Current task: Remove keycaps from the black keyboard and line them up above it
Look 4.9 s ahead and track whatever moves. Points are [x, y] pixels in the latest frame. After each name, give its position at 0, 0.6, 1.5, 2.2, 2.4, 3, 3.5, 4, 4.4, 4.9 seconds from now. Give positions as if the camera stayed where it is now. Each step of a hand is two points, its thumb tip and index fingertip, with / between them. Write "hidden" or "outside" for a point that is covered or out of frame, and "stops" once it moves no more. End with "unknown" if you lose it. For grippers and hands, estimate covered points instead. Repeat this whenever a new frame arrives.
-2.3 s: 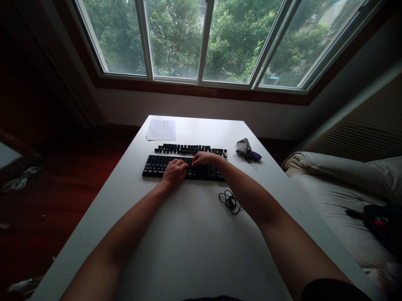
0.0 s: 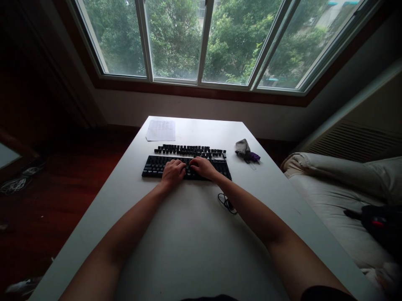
left hand: [185, 169]/[187, 167] [185, 169]/[186, 167] [185, 169]/[187, 167] [185, 170]/[187, 167] [185, 170]/[187, 167] [185, 169]/[187, 167] [192, 175]/[195, 175] [193, 176]/[196, 170] [192, 176]/[193, 173] [192, 176]/[194, 172]
right hand: [192, 167]/[190, 165] [192, 168]/[190, 167] [192, 164]/[191, 165] [191, 164]/[190, 163] [191, 165]/[191, 163] [194, 169]/[190, 170] [218, 157]/[214, 158] [203, 158]/[202, 159] [199, 156]/[200, 157] [198, 157]/[199, 156]

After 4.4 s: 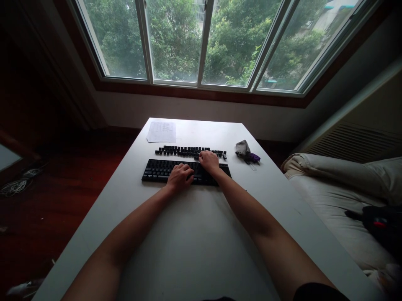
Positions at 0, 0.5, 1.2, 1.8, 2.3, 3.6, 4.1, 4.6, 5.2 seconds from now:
right hand: [200, 157]/[201, 158] [199, 158]/[200, 157] [198, 159]/[198, 157] [201, 163]/[200, 161] [205, 175]/[203, 173] [203, 173]/[198, 170] stops

